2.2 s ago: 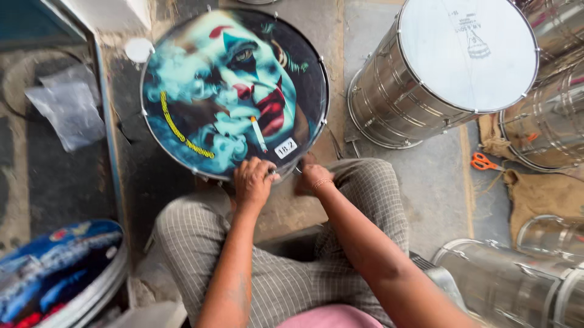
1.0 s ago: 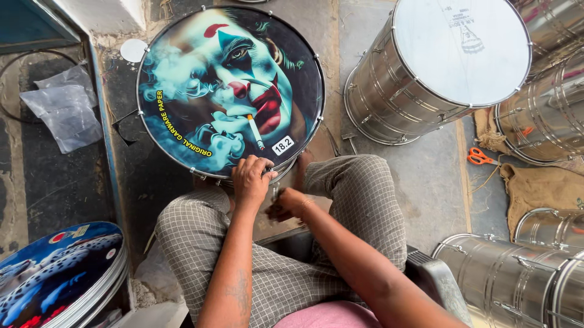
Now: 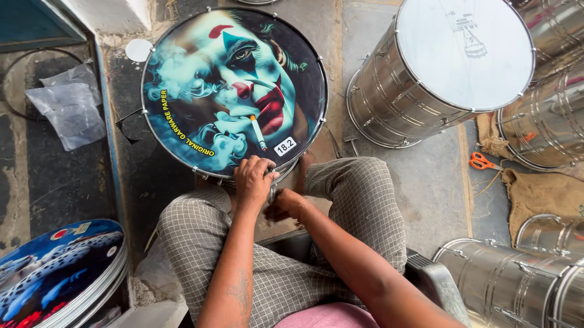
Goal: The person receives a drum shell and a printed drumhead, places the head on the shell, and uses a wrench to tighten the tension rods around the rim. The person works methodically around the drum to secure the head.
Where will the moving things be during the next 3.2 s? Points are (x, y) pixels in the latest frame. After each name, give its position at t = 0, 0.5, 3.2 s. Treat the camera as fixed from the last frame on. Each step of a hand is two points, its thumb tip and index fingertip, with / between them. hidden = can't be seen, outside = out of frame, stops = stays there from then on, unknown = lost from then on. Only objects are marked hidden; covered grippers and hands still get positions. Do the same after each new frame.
small metal wrench: (273, 194) (285, 176) outside
left hand: (278, 173)/(272, 165) (278, 174)/(271, 166) (520, 203)/(530, 173)
right hand: (269, 204)/(267, 205) (290, 184)/(290, 182) outside

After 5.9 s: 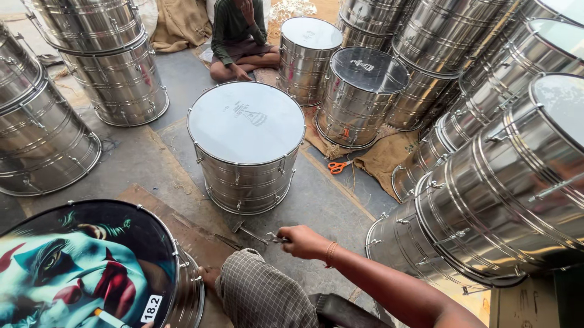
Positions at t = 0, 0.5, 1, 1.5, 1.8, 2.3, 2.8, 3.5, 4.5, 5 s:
steel drum with Joker-printed head: (87, 273) (78, 286) (75, 286) (77, 283) (80, 278) (81, 290) (82, 288) (83, 288) (87, 278) (83, 287)
small metal wrench: (277, 240) (283, 227) (283, 229) (277, 230) (252, 231) (175, 288) (197, 317) (203, 312) (194, 325) (213, 306)
left hand: (171, 314)/(153, 310) (172, 323)/(152, 319) (173, 325)/(154, 320) (174, 322)/(156, 317) (173, 317)/(157, 311) (174, 317)/(158, 312) (169, 313)/(157, 307) (166, 315)/(154, 307) (170, 316)/(156, 316) (147, 319)/(142, 322)
right hand: (283, 248)/(280, 239) (286, 234)/(285, 231) (286, 236)/(287, 235) (280, 237)/(281, 236) (257, 239)/(258, 235) (192, 290)/(180, 287) (209, 316)/(213, 312) (210, 313)/(207, 310) outside (216, 307)/(216, 304)

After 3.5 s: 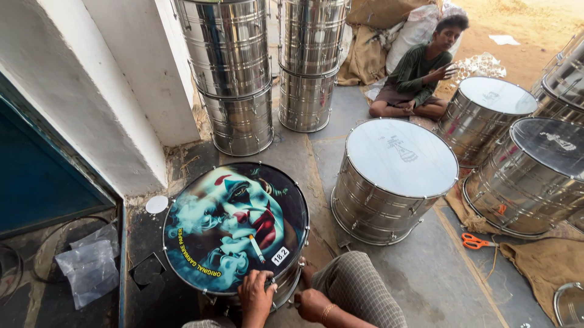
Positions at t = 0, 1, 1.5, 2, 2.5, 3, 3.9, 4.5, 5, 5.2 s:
steel drum with Joker-printed head: (235, 228) (242, 223) (238, 228) (249, 223) stops
small metal wrench: (293, 302) (280, 307) (295, 302) (314, 264) (332, 215) (286, 322) (290, 308) stops
left hand: (276, 286)/(271, 273) (281, 290)/(272, 282) (267, 280)/(262, 280) (194, 267)/(185, 275) (255, 293)/(246, 301) (287, 290)/(275, 286) stops
right hand: (299, 307)/(296, 303) (266, 311)/(266, 308) (298, 304)/(298, 302) (307, 263)/(307, 267) (328, 219)/(329, 216) (285, 327)/(283, 326) (288, 300)/(287, 309) (286, 302)/(287, 306) stops

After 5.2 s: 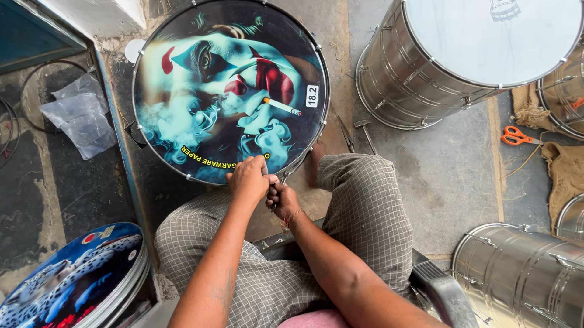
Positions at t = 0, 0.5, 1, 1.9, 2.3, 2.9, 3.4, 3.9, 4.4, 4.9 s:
left hand: (276, 179)/(262, 174) (277, 178)/(262, 172) (272, 179)/(261, 160) (271, 174)/(255, 158) (275, 180)/(253, 148) (281, 177)/(268, 173) stops
right hand: (276, 181)/(275, 185) (277, 180)/(274, 183) (270, 184)/(271, 185) (276, 181)/(275, 184) (264, 194)/(262, 197) (294, 174)/(293, 175) (259, 189)/(256, 188) (295, 186)/(295, 186) (265, 190)/(263, 191) (281, 203)/(277, 204)

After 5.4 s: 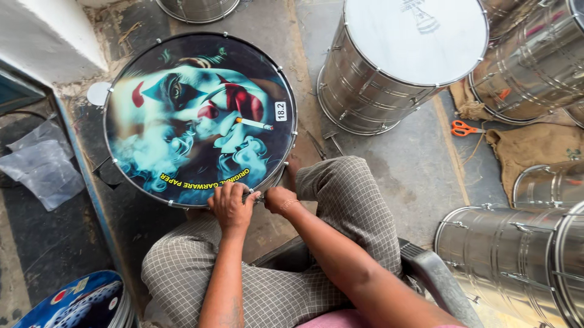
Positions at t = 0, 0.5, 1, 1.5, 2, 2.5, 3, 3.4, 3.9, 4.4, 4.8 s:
steel drum with Joker-printed head: (200, 119) (202, 119) (205, 117) (205, 117) (205, 116) (205, 119) (213, 113) (204, 116) (201, 120) (203, 122) (208, 125)
small metal wrench: (262, 199) (265, 214) (259, 205) (262, 202) (261, 205) (266, 196) (288, 168) (303, 115) (286, 180) (269, 204) (280, 194)
left hand: (260, 193)/(247, 191) (259, 190)/(247, 188) (261, 190)/(248, 188) (261, 189)/(248, 187) (262, 187)/(249, 186) (262, 189)/(249, 186) (159, 168)/(153, 176) (208, 185)/(205, 190) (238, 181)/(226, 183) (265, 191)/(249, 189) (266, 193)/(252, 190)
right hand: (269, 201)/(270, 201) (263, 218)/(263, 221) (243, 207)/(242, 205) (245, 202)/(242, 204) (255, 201)/(252, 202) (274, 209)/(272, 205) (283, 159)/(283, 165) (295, 109)/(295, 115) (284, 176)/(282, 172) (260, 208)/(257, 206) (285, 191)/(289, 188)

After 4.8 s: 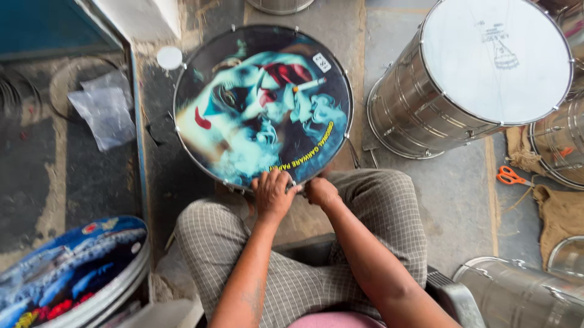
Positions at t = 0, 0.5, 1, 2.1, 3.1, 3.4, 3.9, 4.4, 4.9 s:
small metal wrench: (304, 191) (292, 199) (308, 190) (300, 195) (304, 186) (293, 206) (294, 201) (308, 197) hidden
right hand: (309, 189)/(313, 188) (275, 201)/(275, 199) (309, 199)/(312, 199) (300, 204)/(299, 200) (310, 190)/(312, 188) (294, 208)/(291, 213) (280, 206)/(287, 205) (314, 198)/(317, 196) (280, 197)/(280, 192)

